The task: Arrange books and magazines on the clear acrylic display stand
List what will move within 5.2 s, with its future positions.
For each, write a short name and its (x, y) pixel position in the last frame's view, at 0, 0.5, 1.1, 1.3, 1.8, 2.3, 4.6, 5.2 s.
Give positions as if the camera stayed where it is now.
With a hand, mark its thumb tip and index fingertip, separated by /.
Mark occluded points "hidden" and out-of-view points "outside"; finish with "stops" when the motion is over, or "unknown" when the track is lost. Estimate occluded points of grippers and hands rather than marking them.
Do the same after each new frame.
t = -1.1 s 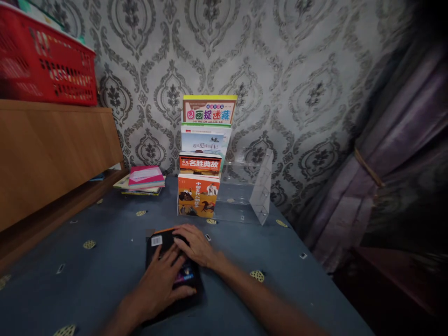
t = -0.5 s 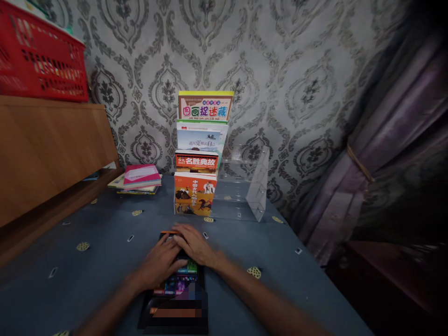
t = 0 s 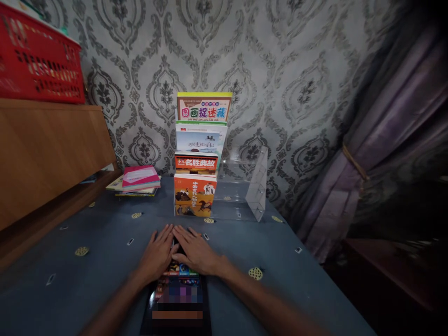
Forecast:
black and orange animal book with lion cover: (178, 279) (178, 278) (177, 280) (176, 279) (178, 279) (176, 278) (182, 252) (184, 255)
left hand: (174, 245)/(176, 231) (177, 244)/(174, 229) (176, 243)/(174, 229) (176, 242)/(174, 230) (175, 242)/(175, 231) (159, 237)/(167, 228) unknown
right hand: (170, 256)/(170, 231) (182, 263)/(185, 236) (190, 282)/(191, 245) (191, 294)/(191, 251) outside/(184, 271) outside/(182, 275) (210, 272)/(200, 268) (199, 260)/(204, 258)

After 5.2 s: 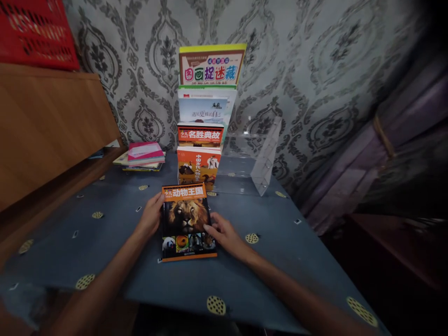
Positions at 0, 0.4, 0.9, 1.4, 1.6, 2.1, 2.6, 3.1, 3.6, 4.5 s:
black and orange animal book with lion cover: (187, 220) (190, 230) stops
left hand: (168, 193)/(172, 193) (168, 207)/(169, 198) (164, 216)/(171, 199) (161, 216)/(171, 200) (161, 216)/(170, 200) (168, 204)/(175, 194) (174, 206)/(179, 198) (173, 208)/(176, 200) (173, 208)/(176, 200) (184, 229)/(186, 213)
right hand: (201, 225)/(206, 224) (205, 229)/(212, 232) (169, 228)/(163, 215) (182, 218)/(184, 203) (200, 212)/(198, 200) (203, 211)/(199, 199) (203, 211)/(199, 200) (206, 217)/(199, 207) (224, 272)/(208, 256) (222, 277)/(209, 271)

